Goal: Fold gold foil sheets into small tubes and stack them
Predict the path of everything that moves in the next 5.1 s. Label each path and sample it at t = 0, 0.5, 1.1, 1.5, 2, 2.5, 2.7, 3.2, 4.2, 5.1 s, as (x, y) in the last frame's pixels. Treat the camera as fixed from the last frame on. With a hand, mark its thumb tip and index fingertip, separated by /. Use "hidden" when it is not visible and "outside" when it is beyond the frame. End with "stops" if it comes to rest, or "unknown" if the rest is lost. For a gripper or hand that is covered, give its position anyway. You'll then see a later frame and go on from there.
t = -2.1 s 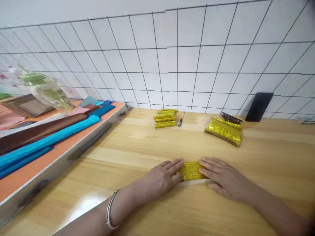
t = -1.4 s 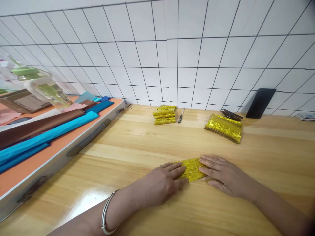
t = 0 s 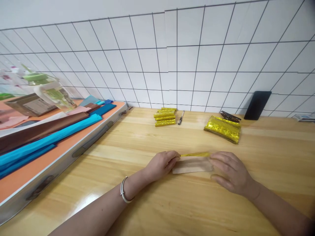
gold foil sheet with tan paper backing: (193, 163) (193, 160) (190, 154) stops
left hand: (178, 159)/(181, 159) (178, 152)/(177, 156) (178, 139)/(178, 144) (177, 160)/(179, 157) (179, 169)/(177, 171) (178, 171)/(179, 164) (174, 172)/(178, 164) (175, 161)/(176, 166) (175, 163)/(174, 162) (173, 162)/(172, 161)
right hand: (213, 175)/(209, 161) (210, 178)/(203, 166) (208, 173)/(201, 166) (208, 170)/(201, 166) (207, 176)/(200, 163) (210, 167)/(205, 164) (209, 168)/(204, 166) (207, 162)/(206, 164) (207, 161)/(210, 164) (207, 162)/(206, 159)

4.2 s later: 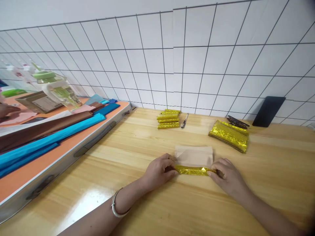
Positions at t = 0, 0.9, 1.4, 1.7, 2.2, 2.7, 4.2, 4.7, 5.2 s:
left hand: (177, 172)/(176, 170) (174, 170)/(174, 169) (175, 168)/(175, 167) (174, 168)/(176, 167) (186, 191)/(191, 173) (191, 200)/(190, 174) (190, 202)/(196, 177) (190, 201)/(197, 177) unknown
right hand: (211, 172)/(214, 176) (211, 172)/(210, 169) (211, 171)/(211, 171) (211, 170)/(211, 169) (211, 170)/(211, 169) (212, 171)/(210, 168) (214, 171)/(212, 167) (216, 171)/(213, 165) (219, 174)/(204, 166)

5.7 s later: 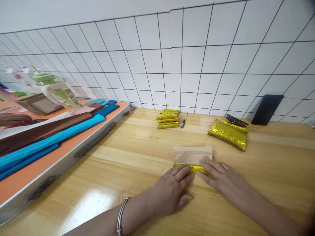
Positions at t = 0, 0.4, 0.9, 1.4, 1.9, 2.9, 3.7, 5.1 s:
left hand: (190, 199)/(195, 175) (187, 197)/(190, 180) (181, 190)/(185, 182) (185, 193)/(187, 178) (185, 195)/(190, 173) (175, 194)/(185, 175) (163, 182)/(176, 180) (179, 170)/(180, 150)
right hand: (213, 180)/(199, 172) (217, 181)/(206, 173) (229, 180)/(214, 175) (224, 179)/(212, 175) (199, 196)/(191, 174) (214, 196)/(204, 176) (230, 188)/(216, 176) (209, 164)/(210, 147)

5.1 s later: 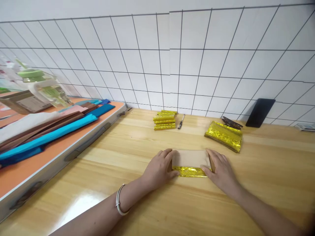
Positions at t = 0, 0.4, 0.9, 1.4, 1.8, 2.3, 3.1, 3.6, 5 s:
gold foil sheet with tan paper backing: (190, 164) (191, 164) (192, 165) (191, 165) (190, 168) (191, 168) (192, 168) (191, 168) (193, 171)
left hand: (177, 173)/(178, 153) (177, 173)/(178, 161) (176, 174)/(179, 160) (176, 172)/(182, 158) (177, 174)/(180, 163) (179, 173)/(183, 169) (179, 176)/(187, 168) (186, 183)/(188, 168) (213, 206)/(199, 168)
right hand: (206, 166)/(207, 150) (205, 167)/(205, 156) (206, 167)/(205, 157) (205, 168)/(200, 160) (205, 168)/(203, 169) (206, 168)/(201, 167) (205, 168)/(202, 170) stops

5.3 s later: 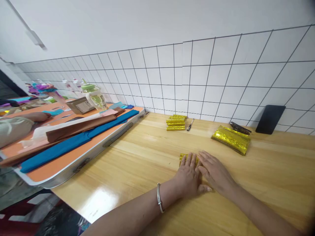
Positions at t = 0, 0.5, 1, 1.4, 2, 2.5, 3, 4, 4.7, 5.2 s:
gold foil sheet with tan paper backing: (196, 163) (197, 163) (197, 164) (195, 167) (188, 180) (186, 178) (187, 174) stops
left hand: (212, 189)/(204, 161) (197, 189)/(193, 160) (189, 183)/(190, 161) (187, 176)/(190, 161) (185, 173)/(191, 160) (184, 175)/(191, 161) (182, 158)/(189, 148) (189, 166)/(197, 155) (182, 191)/(190, 179) (182, 204)/(190, 182)
right hand: (202, 167)/(198, 155) (204, 179)/(203, 160) unknown

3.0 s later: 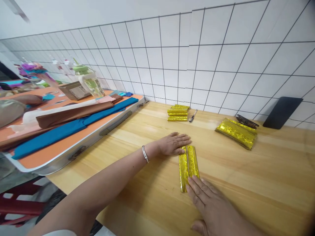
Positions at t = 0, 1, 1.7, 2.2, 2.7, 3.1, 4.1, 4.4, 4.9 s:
left hand: (184, 151)/(192, 141) (192, 159)/(201, 148) (184, 186)/(193, 173) (184, 200)/(193, 176) (183, 201)/(192, 178) (182, 202)/(193, 178) (182, 195)/(192, 174) stops
right hand: (194, 225)/(187, 189) (194, 217)/(186, 187) (204, 203)/(193, 180) (209, 200)/(195, 176) (208, 200)/(194, 178) (204, 179)/(195, 171) (190, 146)/(187, 146) stops

